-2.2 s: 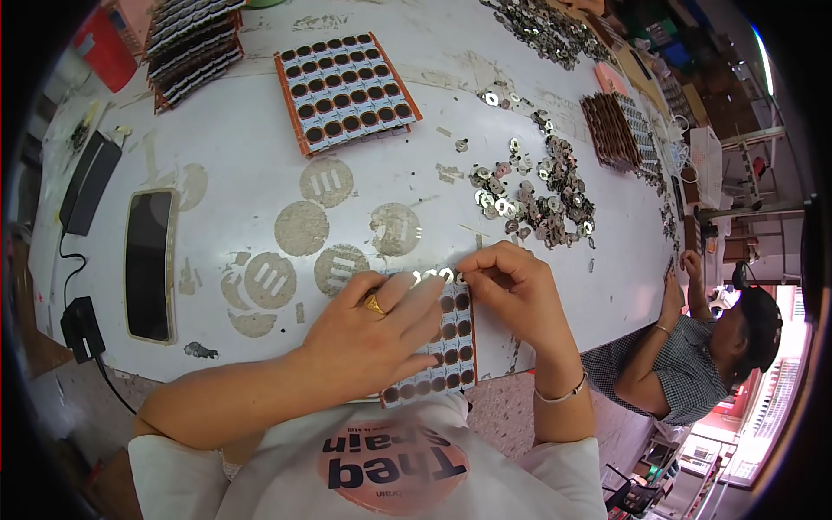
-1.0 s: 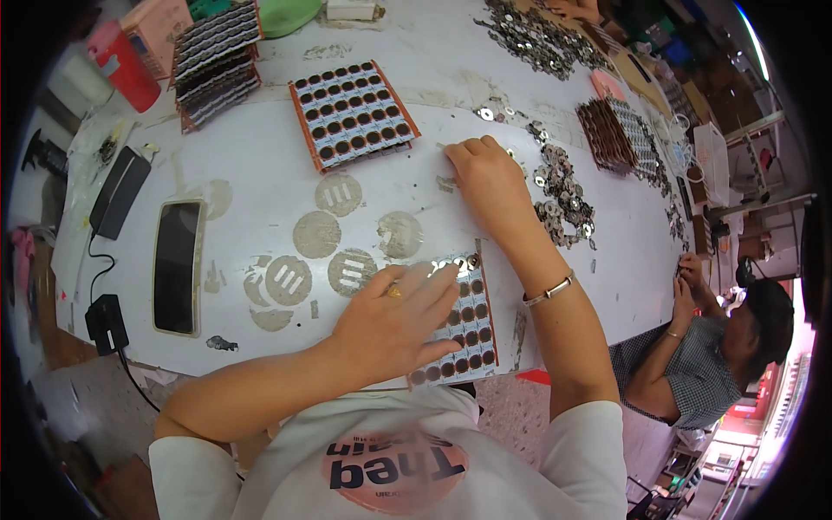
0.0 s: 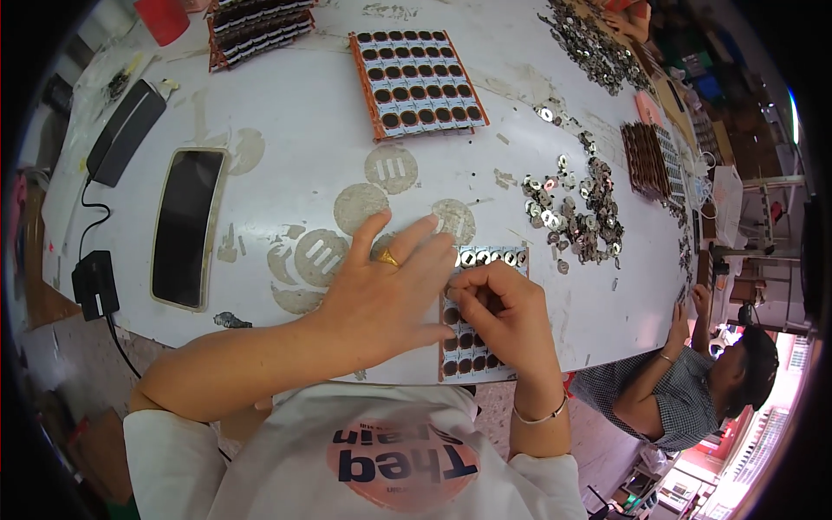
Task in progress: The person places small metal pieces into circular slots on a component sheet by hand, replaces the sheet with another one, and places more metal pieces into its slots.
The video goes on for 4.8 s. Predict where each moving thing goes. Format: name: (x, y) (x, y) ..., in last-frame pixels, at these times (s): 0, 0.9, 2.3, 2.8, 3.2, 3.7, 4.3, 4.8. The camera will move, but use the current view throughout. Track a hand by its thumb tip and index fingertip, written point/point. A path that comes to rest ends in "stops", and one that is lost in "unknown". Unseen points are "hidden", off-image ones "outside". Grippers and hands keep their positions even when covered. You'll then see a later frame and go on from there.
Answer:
component sheet with circular slots: (476, 325) (488, 309) (482, 320) (481, 321) (480, 323) (481, 319) (486, 315) (480, 322)
small round metal piece: hidden (513, 184) (478, 283) (469, 292) (464, 296) (463, 297) hidden hidden
small round metal piece: hidden hidden hidden hidden hidden hidden (508, 212) (490, 285)
left hand: (444, 335)/(445, 256) (438, 338)/(448, 290) (434, 323)/(449, 294) (434, 363)/(437, 309) (437, 371)/(436, 309) (436, 366)/(437, 309) (436, 359)/(455, 301) (433, 358)/(452, 309)
right hand: (459, 294)/(457, 283) (525, 210)/(523, 175) (482, 294)/(478, 279) (475, 304)/(472, 289) (471, 310)/(472, 289) (467, 313)/(475, 294) (517, 221)/(518, 205) (488, 292)/(486, 278)

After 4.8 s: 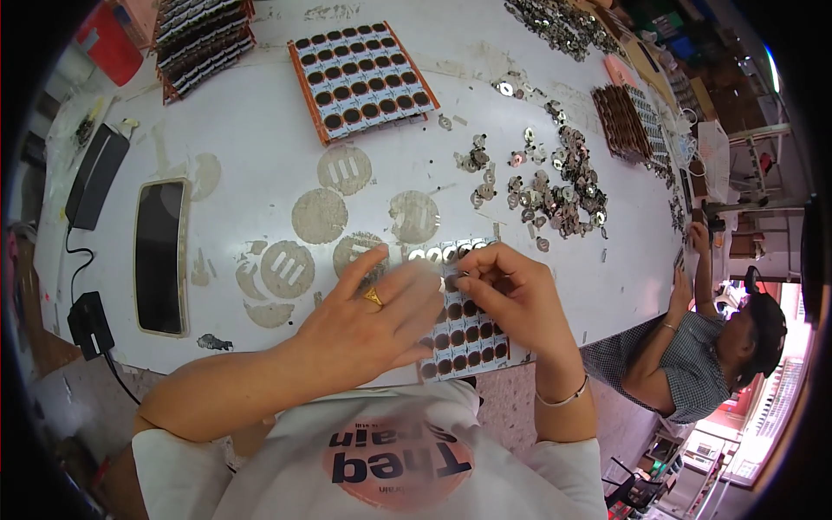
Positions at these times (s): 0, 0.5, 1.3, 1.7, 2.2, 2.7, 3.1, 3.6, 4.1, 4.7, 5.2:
small round metal piece: hidden hidden (442, 135) (445, 212) (457, 252) (441, 318) (465, 275) (459, 276) (458, 278) (463, 280) hidden
left hand: (418, 355)/(428, 303) (422, 387)/(426, 316) (427, 368)/(431, 316) (420, 325)/(422, 294) (425, 329)/(431, 300) (415, 331)/(423, 315) (428, 366)/(425, 312) (419, 381)/(420, 316) (415, 388)/(420, 317) (415, 392)/(417, 319) (428, 343)/(436, 302)
right hand: (464, 280)/(460, 267) (455, 293)/(462, 276) (466, 152)/(454, 133) (470, 239)/(456, 217) (468, 262)/(456, 238) (455, 324)/(444, 306) (478, 277)/(468, 262) (466, 281)/(468, 274) (466, 289)/(474, 278) (471, 319)/(461, 295) (518, 221)/(521, 200)

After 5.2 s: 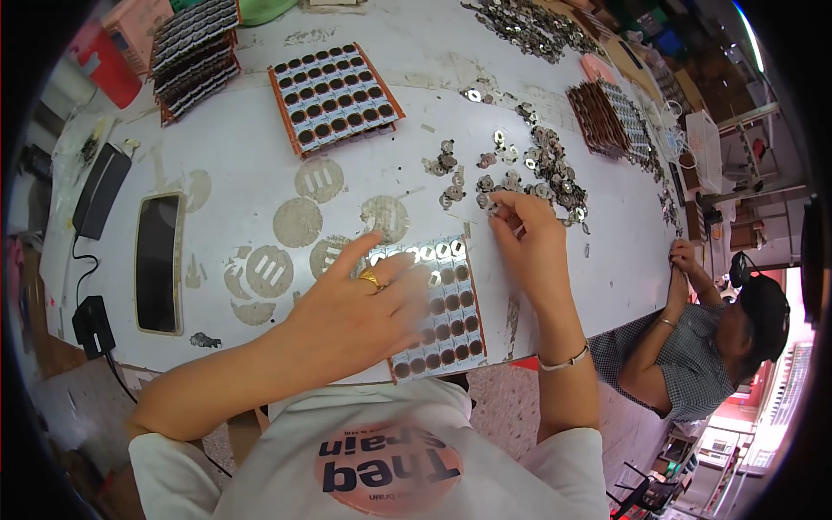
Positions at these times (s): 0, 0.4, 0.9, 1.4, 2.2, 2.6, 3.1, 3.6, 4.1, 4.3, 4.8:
small round metal piece: (493, 207) (485, 247) (439, 270) (444, 270) stops
small round metal piece: hidden hidden hidden hidden (503, 226) (456, 280) (457, 277) (458, 274) (462, 277) (459, 260) (459, 260)
small round metal piece: hidden hidden hidden hidden hidden hidden hidden hidden (509, 218) (516, 220) (495, 230)
left hand: (408, 343)/(412, 301) (410, 336)/(419, 304) (419, 375)/(420, 314) (420, 377)/(422, 315) (422, 371)/(415, 322) (424, 366)/(420, 333) (423, 366)/(415, 336) (421, 369)/(406, 334) (423, 367)/(410, 328) (426, 362)/(414, 322) (408, 353)/(415, 276)
right hand: (495, 222)/(496, 201) (491, 252)/(478, 237) (455, 280)/(442, 259) (453, 289)/(449, 264) (527, 254)/(519, 232) (473, 288)/(463, 276) (473, 286)/(466, 279) (468, 287)/(467, 275) (470, 287)/(473, 274) (515, 230)/(518, 220) (512, 242)/(501, 225)

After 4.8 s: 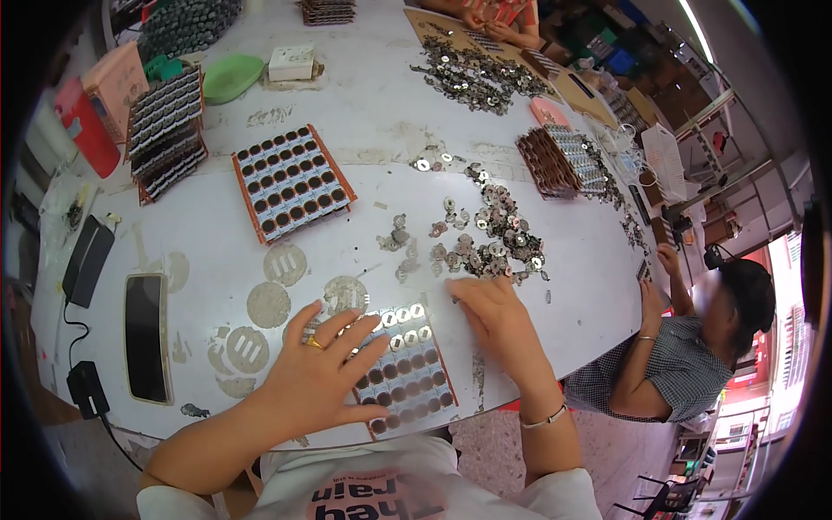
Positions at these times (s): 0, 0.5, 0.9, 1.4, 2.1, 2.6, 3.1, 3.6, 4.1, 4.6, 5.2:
small round metal piece: (452, 294) (451, 306) (435, 345) (367, 367) (360, 373) hidden hidden hidden hidden hidden hidden
small round metal piece: hidden hidden hidden hidden hidden (405, 236) (399, 270) (369, 366) (396, 382) (378, 368) (381, 373)
left hand: (383, 415)/(380, 346) (365, 404)/(363, 327) (359, 406)/(353, 324) (373, 404)/(354, 326) (372, 404)/(354, 328) (375, 414)/(370, 346) (374, 414)/(365, 351) (363, 383)/(358, 365) (361, 403)/(360, 384) (373, 435)/(359, 384) (378, 443)/(356, 393)
right hand: (470, 302)/(457, 289) (470, 313)/(455, 301) (439, 339)/(431, 328) (383, 368)/(375, 359) (372, 381)/(368, 366) (430, 248)/(420, 229) (414, 281)/(403, 266) (381, 371)/(371, 354) (405, 385)/(395, 372) (389, 373)/(385, 361) (379, 388)/(385, 373)

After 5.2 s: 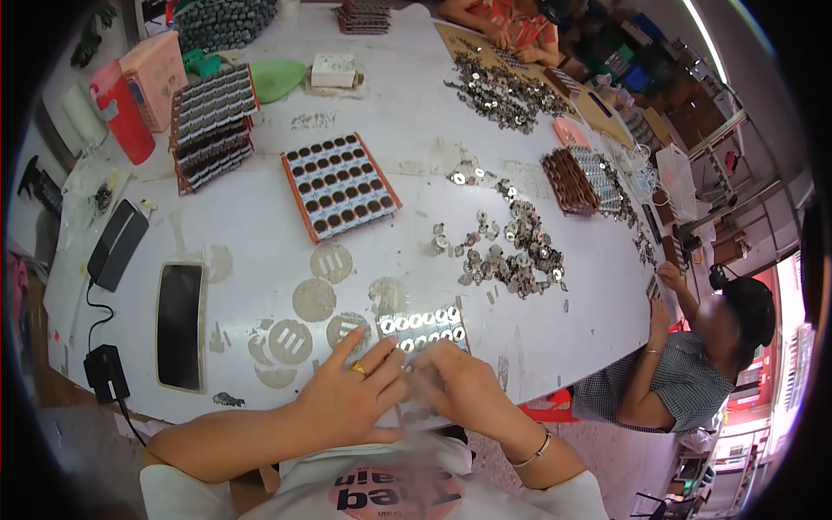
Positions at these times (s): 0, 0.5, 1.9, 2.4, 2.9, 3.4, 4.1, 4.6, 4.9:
small round metal piece: hidden hidden (439, 329) (425, 355) (432, 356) hidden hidden hidden hidden
small round metal piece: hidden hidden hidden hidden hidden hidden (478, 294) (435, 356) (431, 356)
left hand: (407, 432)/(390, 383) (405, 430)/(399, 374) (407, 420)/(409, 367) (405, 421)/(411, 367) (403, 424)/(411, 368) (408, 423)/(413, 370) stops
right hand: (412, 379)/(419, 366) (425, 377)/(422, 362) (453, 333)/(446, 321) (436, 358)/(427, 347) (434, 363)/(440, 349) (513, 298)/(519, 282) (479, 301)/(476, 294) (445, 361)/(440, 353) (438, 363)/(440, 346)

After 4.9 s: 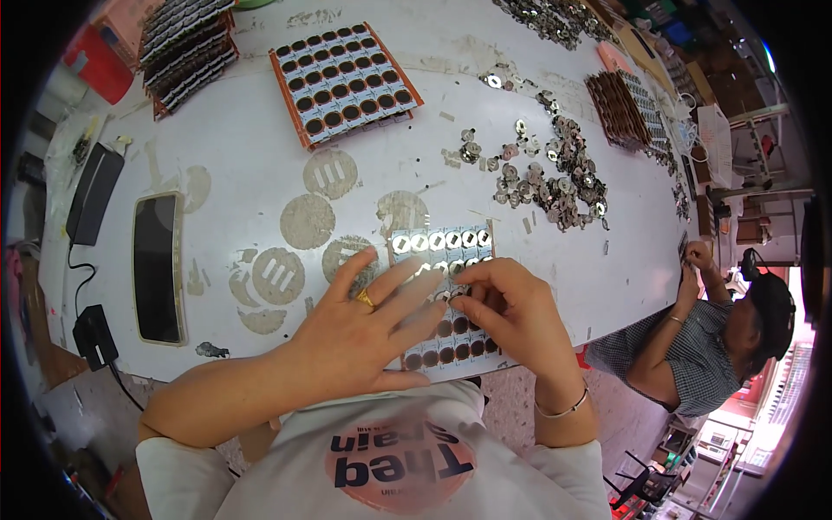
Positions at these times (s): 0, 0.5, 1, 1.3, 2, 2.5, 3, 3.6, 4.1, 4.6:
small round metal piece: hidden hidden (501, 202) (504, 200) (481, 291) (462, 294) (462, 300) (462, 295) (462, 295) hidden
small round metal piece: hidden hidden hidden hidden hidden hidden hidden hidden (480, 133) (464, 303)
left hand: (421, 383)/(436, 310) (420, 379)/(438, 309) (425, 365)/(436, 311) (424, 364)/(436, 310) (419, 364)/(443, 307) (417, 367)/(436, 311) (420, 368)/(434, 312) (428, 364)/(441, 310) (426, 364)/(436, 310) (446, 344)/(455, 319)
right hand: (459, 304)/(463, 284) (484, 276)/(484, 262) (512, 208)/(503, 183) (516, 211)/(504, 182) (485, 294)/(471, 276) (464, 303)/(467, 293) (463, 307)/(474, 297) (509, 167)/(499, 150) (492, 143)/(479, 123) (476, 307)/(470, 313)

